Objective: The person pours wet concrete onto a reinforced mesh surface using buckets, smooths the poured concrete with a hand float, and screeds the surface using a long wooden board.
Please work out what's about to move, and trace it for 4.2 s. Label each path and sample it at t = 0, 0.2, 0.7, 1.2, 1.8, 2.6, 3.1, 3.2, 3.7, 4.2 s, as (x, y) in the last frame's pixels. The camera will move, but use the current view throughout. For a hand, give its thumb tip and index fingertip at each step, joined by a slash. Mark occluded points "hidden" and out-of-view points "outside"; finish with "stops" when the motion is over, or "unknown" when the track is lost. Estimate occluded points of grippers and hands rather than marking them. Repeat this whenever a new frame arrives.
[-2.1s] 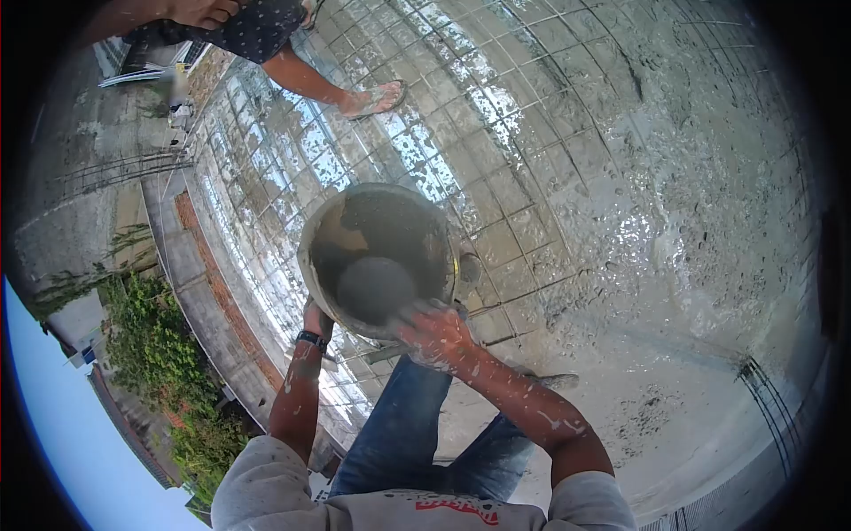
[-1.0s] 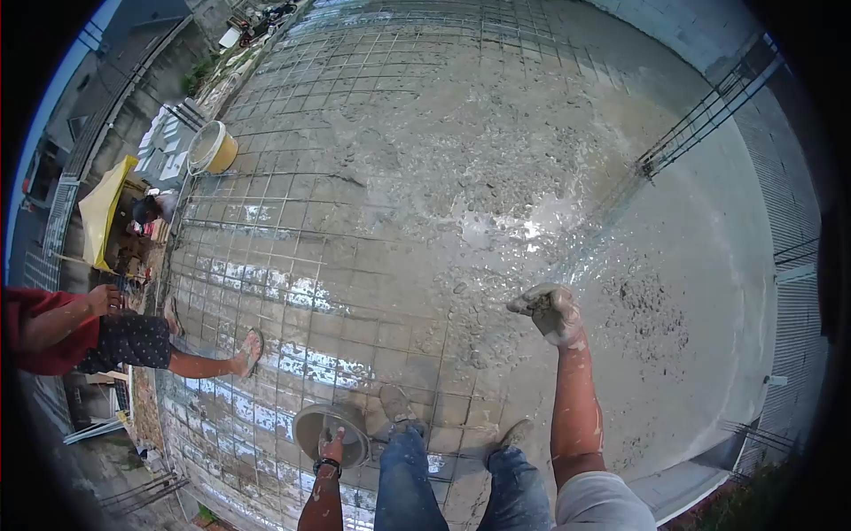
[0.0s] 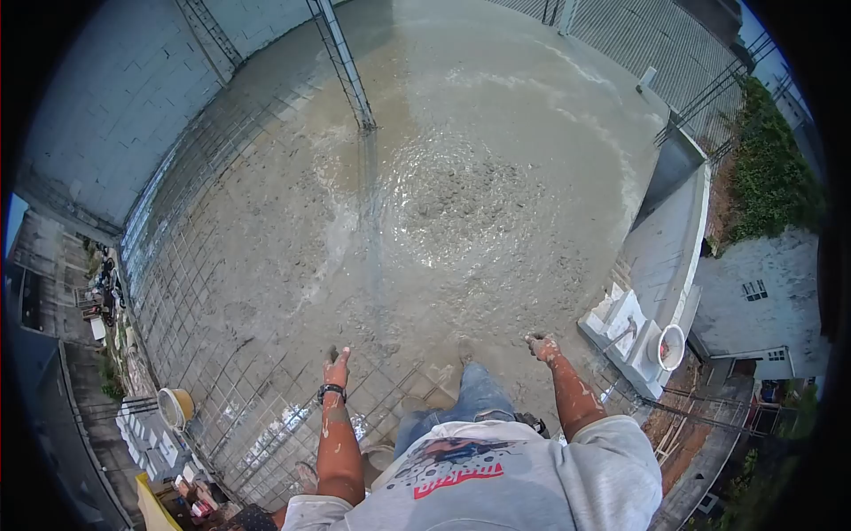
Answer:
cement-coated bucket with orange patches: hidden hidden hidden hidden hidden (206, 488) (206, 488) (206, 488) (296, 420) (386, 353)
left hand: (345, 351)/(333, 350) (331, 413)/(327, 415) (329, 422)/(326, 420) (352, 410)/(343, 405) (392, 397)/(382, 395) (381, 443)/(383, 447) (346, 455)/(349, 455) (347, 457)/(348, 456) (358, 447)/(364, 439) (369, 384)/(381, 377)
right hand: (527, 337)/(530, 339) (515, 363)/(525, 361) (507, 366)/(518, 365) (529, 362)/(538, 362) (501, 295)/(509, 293) (396, 344)/(402, 343) (290, 432)/(284, 421) (276, 441)/(268, 428) (309, 440)/(314, 435) (418, 348)/(424, 349)

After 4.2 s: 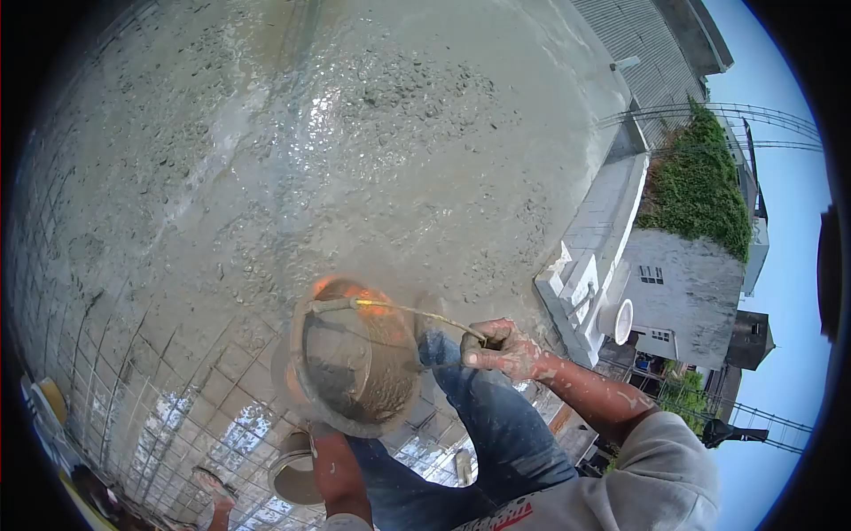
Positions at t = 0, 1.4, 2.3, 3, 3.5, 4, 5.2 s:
cement-coated bucket with orange patches: (352, 358) (373, 372) (298, 490) (307, 480) (307, 480) hidden hidden
grey bucket with wire handle: hidden (217, 469) (193, 449) (227, 462) (454, 272) (562, 121) (288, 528)
left hand: (289, 385)/(305, 367) (327, 429)/(333, 403) outside/(328, 521) (337, 488)/(335, 474) (385, 288)/(399, 273) (541, 127)/(529, 125) outside
right hand: (464, 365)/(467, 361) (424, 339)/(409, 326) (226, 473)/(208, 455) (251, 491)/(253, 466) (511, 199)/(528, 210) (604, 114)/(599, 114) outside

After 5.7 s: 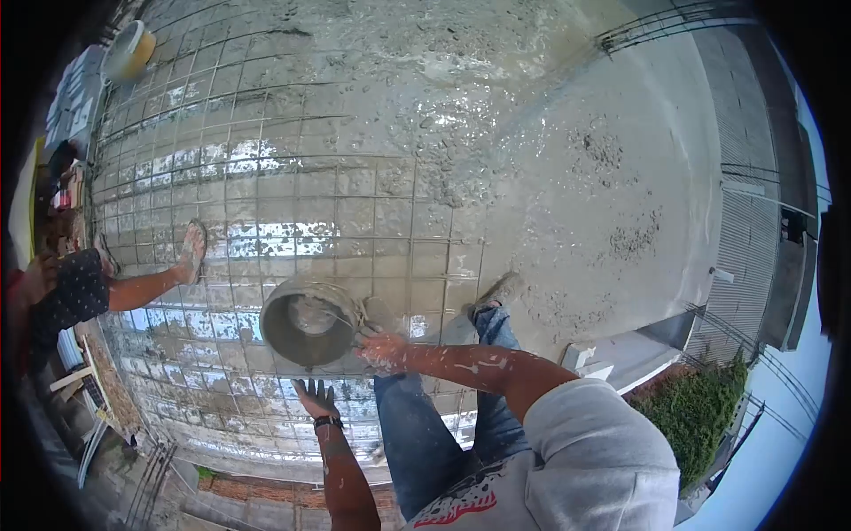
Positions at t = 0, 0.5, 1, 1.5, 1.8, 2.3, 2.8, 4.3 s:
left hand: (291, 382)/(300, 380) (390, 286)/(366, 288) (583, 267)/(554, 257) (561, 258)/(533, 246) (526, 236)/(490, 221) (412, 221)/(374, 222) (550, 255)/(512, 238) (598, 291)/(563, 273)
right hand: (370, 362)/(359, 352) (670, 220)/(663, 191) (604, 302)/(599, 304) (605, 289)/(599, 294) (592, 263)/(583, 270) (626, 248)/(612, 253) (639, 307)/(627, 312) (645, 305)/(639, 305)

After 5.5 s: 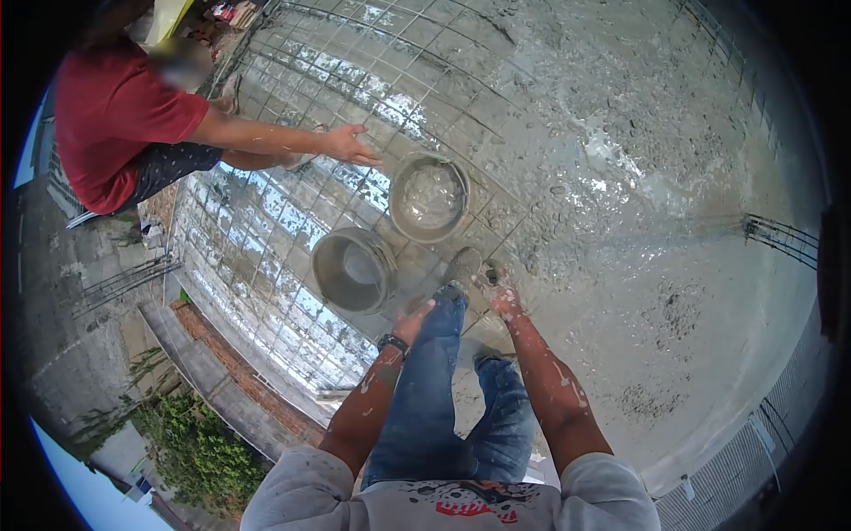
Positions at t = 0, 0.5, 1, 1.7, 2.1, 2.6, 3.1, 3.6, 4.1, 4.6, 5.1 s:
faded orange bucket: (429, 198) (433, 183) (479, 260) (665, 419) (671, 426) (603, 341) (370, 252) (344, 273) (336, 276) (347, 274) (335, 272)
bright orange bucket: hidden hidden hidden hidden hidden hidden hidden hidden hidden (263, 72) (411, 149)
left hand: (432, 308)/(425, 298) (394, 278)/(397, 276) (401, 266)/(414, 268) (667, 399)/(656, 396) (674, 411)/(671, 398) (579, 317)/(578, 319) (322, 318)/(345, 308) (354, 326)/(352, 325) (325, 318)/(319, 326) (334, 305)/(315, 319) (365, 284)/(338, 280)
right hand: (473, 279)/(490, 265) (409, 203)/(424, 199) (490, 314)/(494, 307) (673, 438)/(662, 443) (672, 447)/(663, 451) (636, 360)/(626, 360) (393, 306)/(384, 291) (342, 337)/(333, 329) (418, 233)/(421, 223) (413, 164)/(420, 153) (390, 149)/(406, 136)

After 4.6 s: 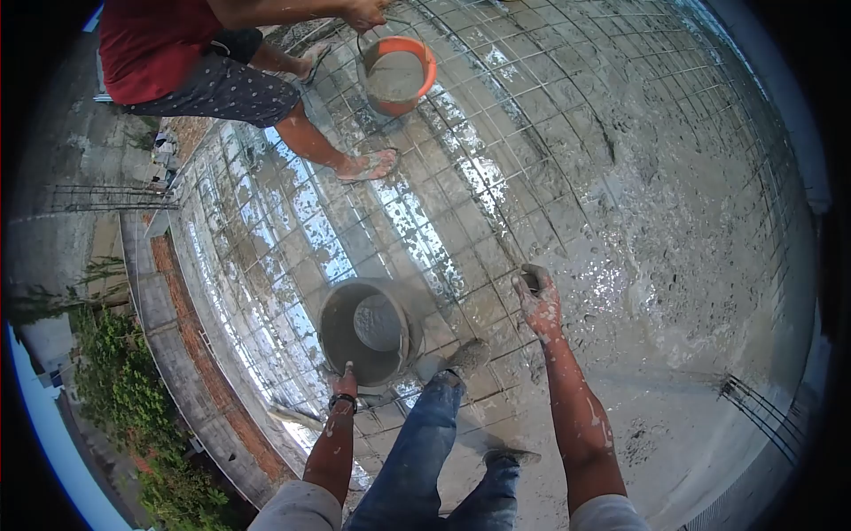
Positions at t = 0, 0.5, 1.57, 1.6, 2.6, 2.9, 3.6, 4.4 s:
bright orange bucket: (396, 76) (505, 249) (624, 526) outside (561, 436) (429, 380) (374, 332) (370, 337)
left hand: (349, 363)/(320, 365) (411, 376)/(379, 357) (617, 502)/(606, 498) (619, 510)/(609, 504) (508, 412)/(523, 412) (364, 366)/(383, 359) (357, 360)/(335, 365) (416, 351)/(419, 330)
right hand: (516, 281)/(525, 269) (487, 241)/(503, 230) outside outside (600, 454)/(600, 456) (488, 414)/(492, 400) (482, 383)/(491, 370) (528, 271)/(535, 264)

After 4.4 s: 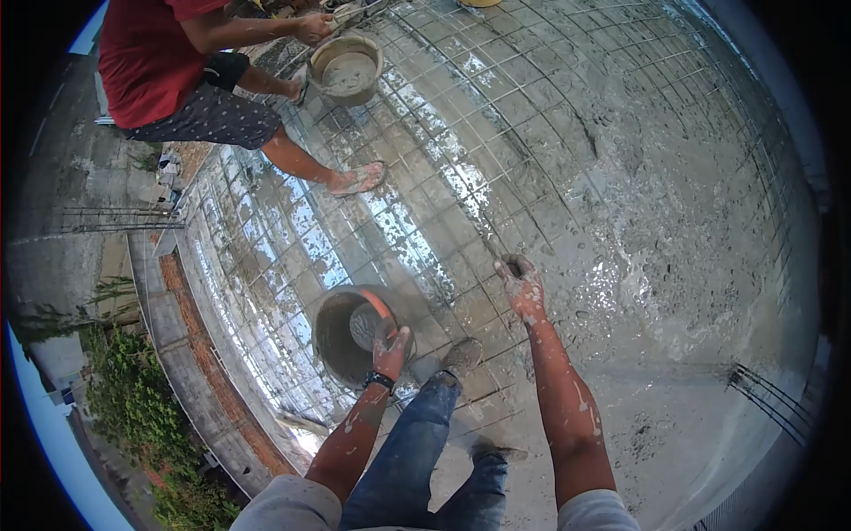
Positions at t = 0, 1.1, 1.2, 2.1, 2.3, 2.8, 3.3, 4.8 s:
pale orange cement-coated bucket: (346, 69) (557, 451) (571, 463) (622, 527) (616, 513) (598, 396) (368, 364) (289, 322)
left hand: (402, 350)/(404, 330) (523, 394)/(527, 395) (548, 406)/(549, 407) (610, 503)/(601, 495) (592, 487)/(579, 477) (387, 395)/(377, 380) (330, 368)/(345, 366) (345, 350)/(360, 351)
right hand: (495, 267)/(504, 260) (616, 508)/(609, 516) (620, 510)/(610, 517) (616, 530)/(609, 530) (613, 505)/(606, 511) (622, 382)/(632, 376) (404, 400)/(406, 389) (341, 383)/(336, 366)

